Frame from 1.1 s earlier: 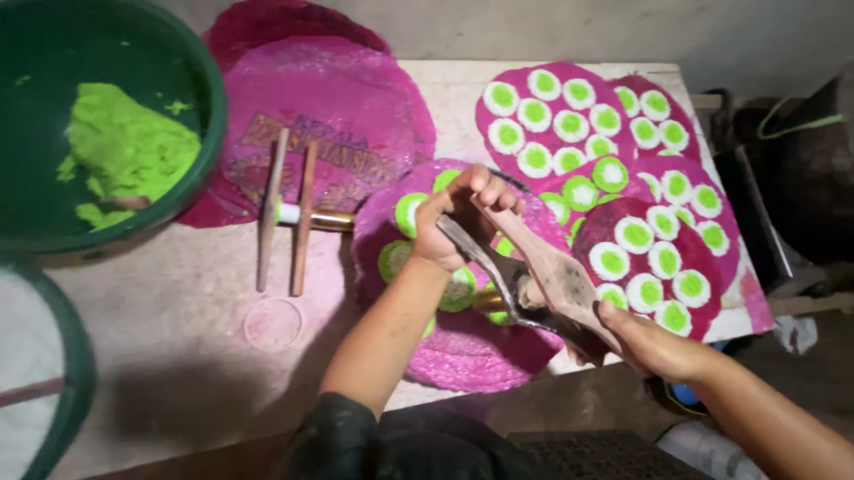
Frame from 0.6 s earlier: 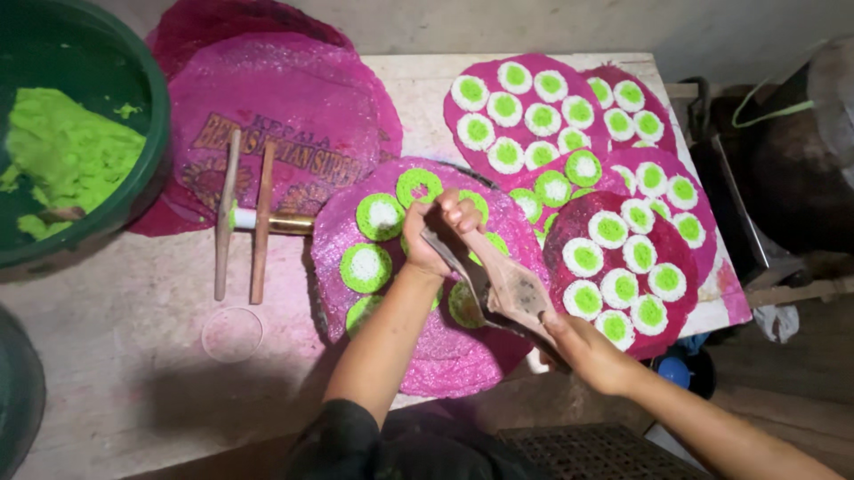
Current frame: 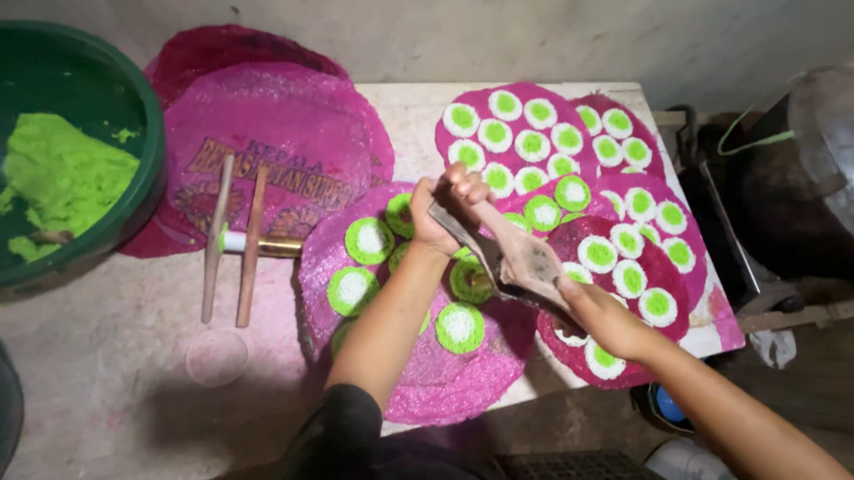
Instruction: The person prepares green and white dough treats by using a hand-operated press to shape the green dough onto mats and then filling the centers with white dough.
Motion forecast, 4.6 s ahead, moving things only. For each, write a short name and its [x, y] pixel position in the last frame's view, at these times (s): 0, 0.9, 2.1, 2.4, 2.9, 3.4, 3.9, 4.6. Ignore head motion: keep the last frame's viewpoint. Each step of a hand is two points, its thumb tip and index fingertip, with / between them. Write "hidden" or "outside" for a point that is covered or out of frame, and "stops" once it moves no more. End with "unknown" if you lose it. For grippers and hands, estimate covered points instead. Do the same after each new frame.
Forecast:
wooden hand press with brass cylinder: [518, 263] [493, 217] [417, 185] [368, 188] [164, 365] [175, 369] [177, 380] [177, 380]
pink mesh mat with green, white-centered treats: [411, 287] [411, 287] [411, 287] [411, 287] [411, 287] [411, 287] [411, 287] [444, 296]
left hand: [435, 178]/[450, 183] [415, 134]/[429, 139] [326, 108]/[341, 117] [253, 74]/[292, 83] [137, 307]/[116, 296] [166, 303]/[106, 275] [322, 258]/[299, 233] [368, 253]/[380, 235]
right hand: [565, 279]/[563, 320] [535, 233]/[529, 265] [448, 193]/[452, 217] [406, 214]/[402, 222] [221, 364]/[209, 338] [424, 366]/[421, 352] [526, 296]/[533, 289] [548, 283]/[545, 283]

